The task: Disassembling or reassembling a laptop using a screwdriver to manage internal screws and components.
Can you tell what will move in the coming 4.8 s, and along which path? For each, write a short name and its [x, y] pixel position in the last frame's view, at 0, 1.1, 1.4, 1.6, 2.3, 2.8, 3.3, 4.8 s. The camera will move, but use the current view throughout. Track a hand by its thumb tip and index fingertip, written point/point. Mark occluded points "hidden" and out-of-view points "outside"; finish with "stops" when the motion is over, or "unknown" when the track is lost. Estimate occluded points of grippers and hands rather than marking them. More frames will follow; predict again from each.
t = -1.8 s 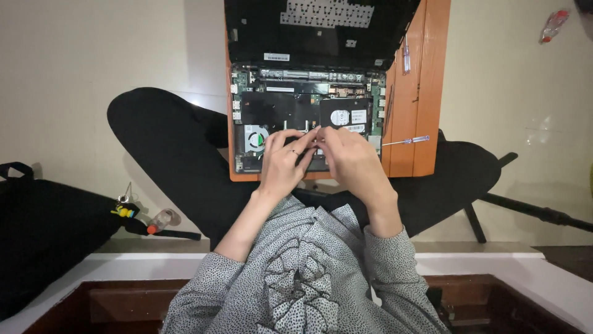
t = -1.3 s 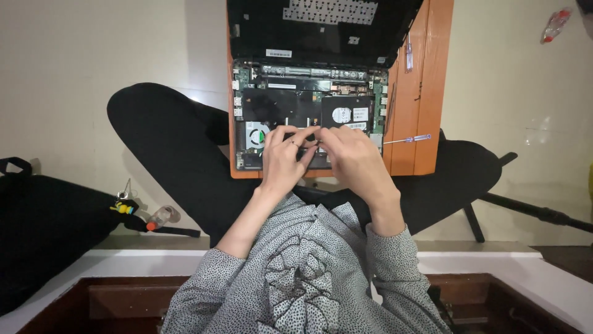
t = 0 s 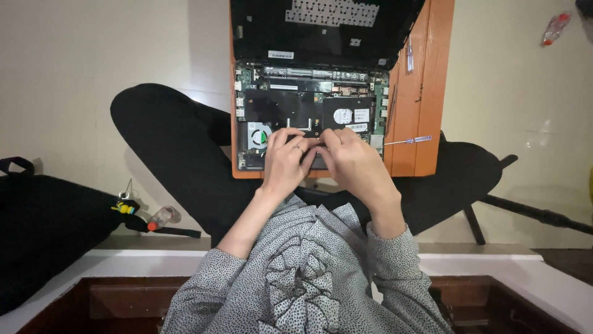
left hand: [316, 147]/[319, 142] [315, 153]/[314, 139] [311, 150]/[313, 137] [313, 151]/[315, 137] [318, 154]/[317, 129] [312, 152]/[318, 122] [303, 153]/[312, 119] [304, 145]/[314, 127]
right hand: [323, 147]/[324, 140] [338, 145]/[311, 141] [338, 146]/[312, 142] [336, 148]/[306, 144] [324, 141]/[320, 136] [331, 144]/[314, 137] [335, 147]/[306, 134] [341, 152]/[313, 139]

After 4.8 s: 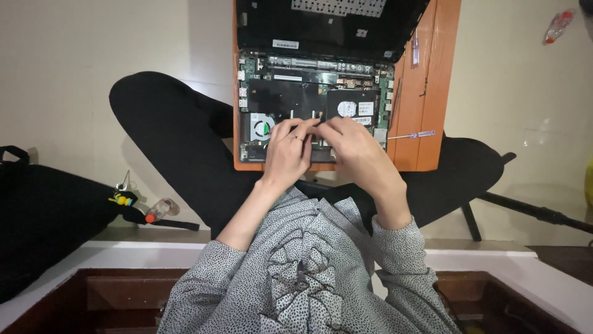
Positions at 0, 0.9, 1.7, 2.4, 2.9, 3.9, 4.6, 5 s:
right hand: [344, 146]/[315, 133] [341, 147]/[315, 133] [327, 135]/[324, 125] [321, 139]/[314, 122] [334, 145]/[325, 129] [334, 145]/[318, 128] [333, 146]/[324, 129] [324, 142]/[311, 125]

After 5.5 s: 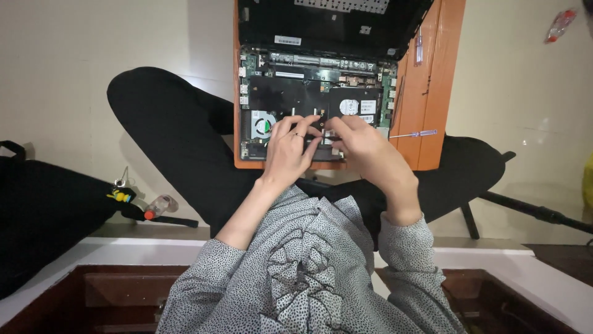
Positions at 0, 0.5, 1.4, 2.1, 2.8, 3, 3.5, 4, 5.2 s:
black precision screwdriver with blue cap: [331, 135] [378, 127] [418, 134] [434, 134] [401, 140] [367, 132] [334, 121] [327, 122] [419, 171]
left hand: [316, 140]/[319, 117] [318, 138]/[317, 120] [321, 136]/[315, 136] [320, 133]/[314, 136] [323, 129]/[315, 136] [320, 115]/[316, 125] [321, 112]/[313, 126] [319, 117]/[311, 127] [304, 113]/[309, 131]
right hand: [334, 144]/[328, 127] [374, 132]/[377, 122] [413, 131]/[420, 127] [438, 135]/[442, 132] [403, 143]/[403, 137] [371, 143]/[367, 140] [320, 132]/[321, 125] [319, 131]/[320, 125] [413, 148]/[417, 146]

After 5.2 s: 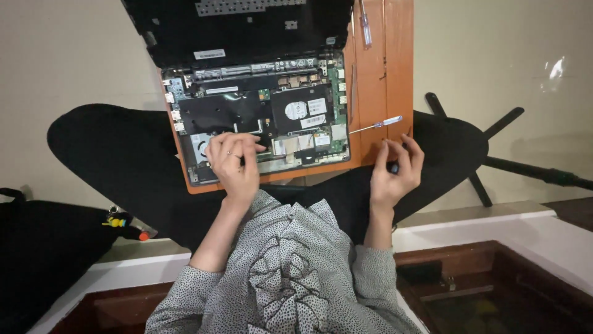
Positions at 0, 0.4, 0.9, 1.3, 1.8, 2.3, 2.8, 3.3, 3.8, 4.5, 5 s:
black precision screwdriver with blue cap: [393, 167] [396, 157] [419, 144] [403, 86] [406, 83] [297, 154] [299, 159] [324, 144] [304, 147] stops
left hand: [252, 133]/[265, 148] [243, 136]/[264, 147] [246, 137]/[265, 148] [251, 138]/[267, 150] [261, 141]/[263, 142] [273, 147]/[270, 145] [269, 149]/[271, 146] [270, 153]/[272, 148] stops
right hand: [383, 143]/[386, 141] [388, 134]/[391, 132] [409, 121]/[411, 119] [391, 74]/[395, 74] [391, 70]/[392, 77] [275, 145]/[275, 144] [281, 150]/[275, 147] [315, 142]/[311, 140] [294, 147]/[292, 143] stops

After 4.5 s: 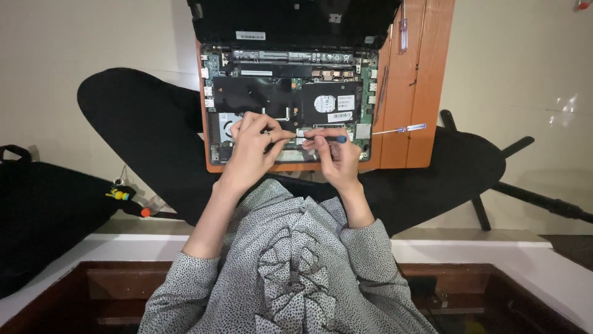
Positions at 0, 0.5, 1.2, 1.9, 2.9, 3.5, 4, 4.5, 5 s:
left hand: [285, 141]/[291, 139] [286, 141]/[290, 140] [286, 141]/[289, 139] [286, 141]/[291, 139] [278, 143]/[292, 139] stops
right hand: [319, 136]/[317, 132] [318, 136]/[316, 133] [317, 137]/[316, 133] [317, 137]/[314, 135] [328, 134]/[325, 130] [322, 135]/[321, 130] [317, 137]/[317, 133] [307, 139]/[313, 133] [304, 133]/[308, 127]

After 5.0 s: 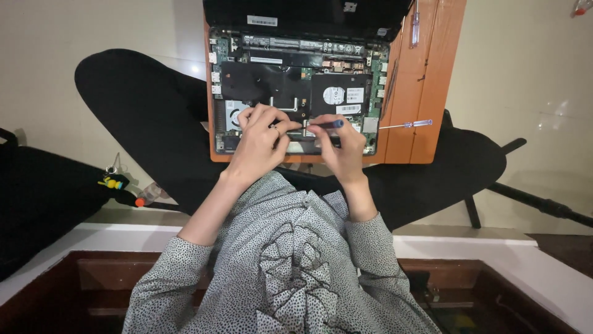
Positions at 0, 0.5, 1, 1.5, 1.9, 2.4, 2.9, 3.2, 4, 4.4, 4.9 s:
black precision screwdriver with blue cap: [326, 125] [347, 124] [327, 127] [310, 142] [442, 85] [444, 75] [441, 79] [439, 75] [346, 128] [320, 126] [307, 129]
left hand: [282, 131]/[297, 128] [297, 132]/[299, 129] [304, 124]/[302, 123] [303, 123]/[300, 122] [297, 124]/[298, 124] [289, 123]/[294, 124] [287, 121]/[293, 123] [287, 121]/[293, 123] [245, 118]/[268, 108] [239, 116]/[248, 111] [261, 126]/[245, 93]
right hand: [311, 125]/[316, 118] [332, 121]/[332, 120] [313, 128]/[315, 119] [309, 127]/[307, 121] [425, 78]/[432, 79] [430, 72]/[435, 75] [438, 82]/[431, 80] [437, 81]/[431, 77] [330, 120]/[324, 119] [297, 127]/[297, 119] [287, 131]/[285, 127]

